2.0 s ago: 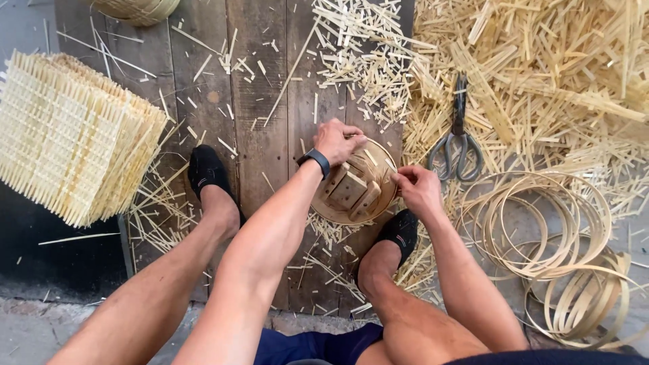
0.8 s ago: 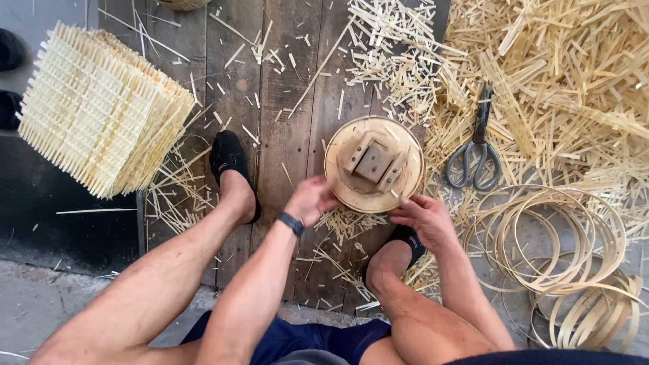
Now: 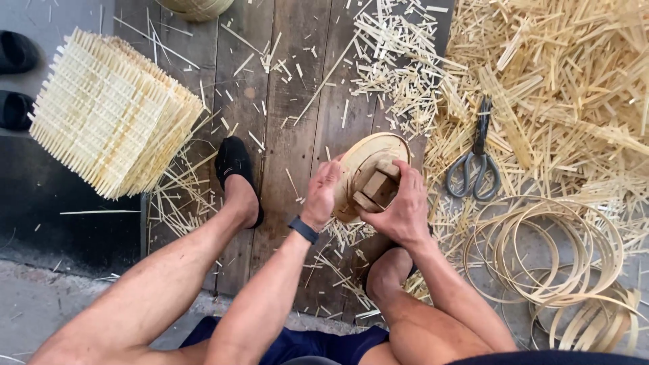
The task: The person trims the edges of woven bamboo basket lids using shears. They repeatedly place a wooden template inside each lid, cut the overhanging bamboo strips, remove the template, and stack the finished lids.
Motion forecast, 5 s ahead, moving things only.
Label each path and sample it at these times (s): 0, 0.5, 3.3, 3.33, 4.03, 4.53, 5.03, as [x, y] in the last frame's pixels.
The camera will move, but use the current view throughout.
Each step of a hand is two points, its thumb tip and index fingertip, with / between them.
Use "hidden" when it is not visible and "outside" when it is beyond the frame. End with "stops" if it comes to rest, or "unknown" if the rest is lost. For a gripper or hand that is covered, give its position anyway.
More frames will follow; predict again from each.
round wooden template with block handle: [377, 181] [387, 185] [444, 190] [444, 191] [414, 174] [369, 152] hidden
woven bamboo mat (lid panel): hidden hidden hidden hidden [97, 107] [24, 60] [374, 160]
right hand: [360, 210]/[397, 159] [371, 205]/[407, 164] [454, 203]/[471, 176] [453, 202]/[470, 176] [470, 182]/[446, 166] [428, 174]/[413, 173] [414, 175]/[418, 170]

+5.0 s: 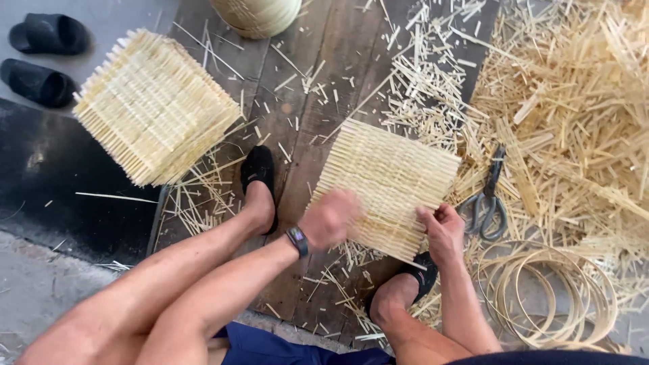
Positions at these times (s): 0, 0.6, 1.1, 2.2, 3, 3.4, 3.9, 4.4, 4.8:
thin bamboo hoop: hidden hidden [556, 292] [399, 194] [383, 237] [386, 248] [386, 158] [390, 170] [385, 165]
left hand: [349, 222]/[355, 200] [335, 178]/[330, 166] [325, 150]/[315, 135] [361, 121]/[353, 145] [366, 147]/[369, 182] [353, 132]/[349, 182] [311, 130]/[328, 145] [331, 123]/[334, 143] [336, 153]/[336, 149]
right hand: [421, 208]/[424, 204] [474, 217]/[493, 212] [613, 292]/[623, 290] [471, 150]/[457, 179] [372, 180]/[374, 169] [367, 186]/[356, 183] [470, 152]/[442, 160] [465, 161]/[452, 167] [436, 178]/[443, 170]

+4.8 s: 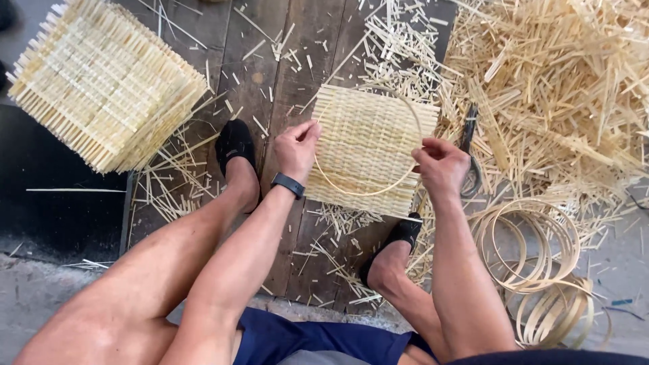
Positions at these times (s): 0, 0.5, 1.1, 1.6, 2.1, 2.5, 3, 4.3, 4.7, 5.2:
round wooden template with block handle: hidden hidden hidden hidden hidden hidden hidden [368, 165] [363, 177] [360, 169]
woven bamboo mat (lid panel): [370, 151] [370, 151] [370, 151] [370, 151] [372, 144] [367, 158] [364, 163] [373, 167] [367, 177] [363, 168]
thin bamboo hoop: [367, 140] [365, 157] [365, 154] [366, 151] [365, 154] [364, 165] [362, 167] hidden hidden hidden
large black metal shears: [467, 152] [467, 152] [467, 152] [467, 152] [467, 152] [467, 152] [467, 152] [451, 184] [470, 189] [411, 200]
left hand: [319, 129]/[317, 126] [320, 142]/[315, 139] [324, 137]/[317, 136] [322, 139]/[317, 139] [370, 118]/[373, 110] [365, 118]/[369, 119] [370, 116]/[360, 121] [372, 186]/[385, 150] [365, 203]/[385, 172] [373, 187]/[346, 136]
right hand: [416, 151]/[421, 143] [410, 164]/[415, 157] [409, 166]/[413, 166] [408, 164]/[412, 163] [321, 197]/[335, 158] [358, 167]/[362, 139] [390, 118]/[388, 122] [431, 208]/[440, 204] [442, 203]/[444, 209] [399, 210]/[406, 219]

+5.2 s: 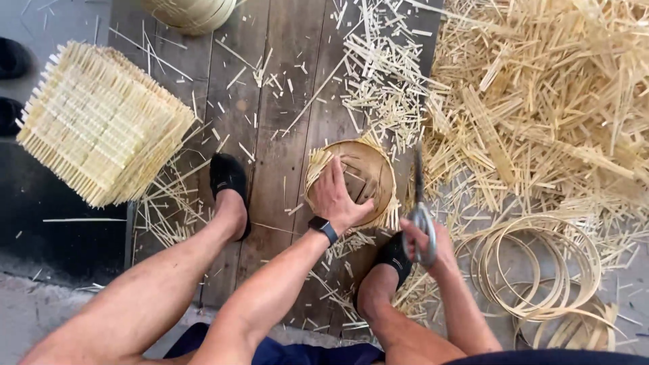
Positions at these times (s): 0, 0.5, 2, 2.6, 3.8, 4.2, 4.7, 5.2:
large black metal shears: [420, 211] [424, 194] [433, 185] [418, 181] [419, 173] [421, 174] [426, 178] [421, 184]
left hand: [372, 200]/[337, 151] [379, 207]/[352, 153] [374, 210]/[358, 152] [352, 210]/[384, 168] [368, 218]/[372, 170] [371, 216]/[372, 161] [361, 215]/[383, 174] [344, 221]/[382, 189]
right hand: [403, 223]/[412, 232] [436, 207]/[447, 206] [435, 198]/[459, 190] [422, 191]/[442, 181] [436, 188]/[451, 187] [432, 184]/[447, 185] [435, 190]/[452, 191] [428, 194]/[448, 185]

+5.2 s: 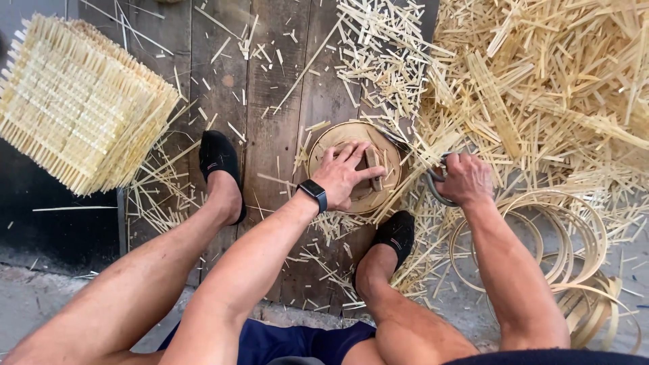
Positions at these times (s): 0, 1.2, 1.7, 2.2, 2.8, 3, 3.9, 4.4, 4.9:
round wooden template with block handle: [357, 167] [362, 179] [368, 176] [364, 177] [364, 155] [361, 160] [447, 170] [469, 165] [474, 165]
woven bamboo mat (lid panel): [355, 167] [363, 177] [369, 175] [363, 177] [363, 156] [358, 160] [342, 154] [339, 124] [239, 25]
large black metal shears: [426, 162] [481, 154] stops
left hand: [344, 203]/[384, 169] [374, 128]/[371, 127] [383, 122]/[383, 122] [327, 162]/[321, 156] [341, 188]/[343, 182] [326, 172]/[327, 164] [311, 121]/[318, 133] [361, 177]/[366, 154] unknown
right hand: [433, 171]/[454, 162] [403, 175]/[408, 170] [409, 173]/[414, 174] [403, 191]/[406, 193] [384, 190]/[382, 189] [389, 195]/[410, 173] [472, 179]/[463, 162] [453, 176]/[515, 149] [458, 175]/[522, 149]

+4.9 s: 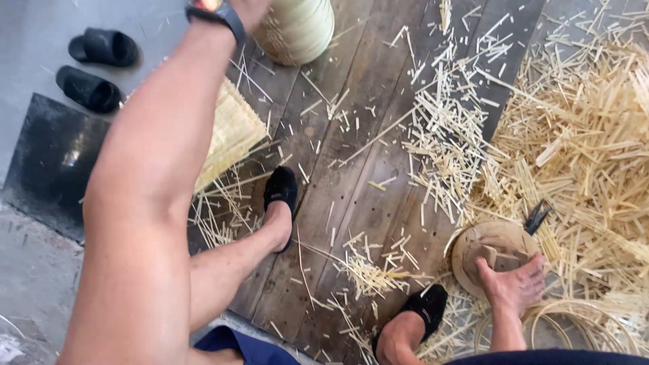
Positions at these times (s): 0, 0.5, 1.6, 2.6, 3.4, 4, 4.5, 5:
round wooden template with block handle: [495, 258] [494, 256] [508, 247] [392, 202] hidden hidden hidden hidden
woven bamboo mat (lid panel): [331, 97] outside hidden hidden hidden hidden hidden hidden
square woven bamboo mat: hidden hidden hidden [186, 115] [394, 209] [392, 204] [384, 200] [402, 192]
thin bamboo hoop: hidden hidden hidden hidden hidden hidden [573, 358] [476, 258]
right hand: [479, 262]/[541, 254] [479, 261]/[541, 254] [510, 259]/[549, 252] [423, 238]/[414, 236] [429, 228]/[435, 222] [436, 232]/[455, 225] outside/[566, 364] [573, 309]/[562, 297]

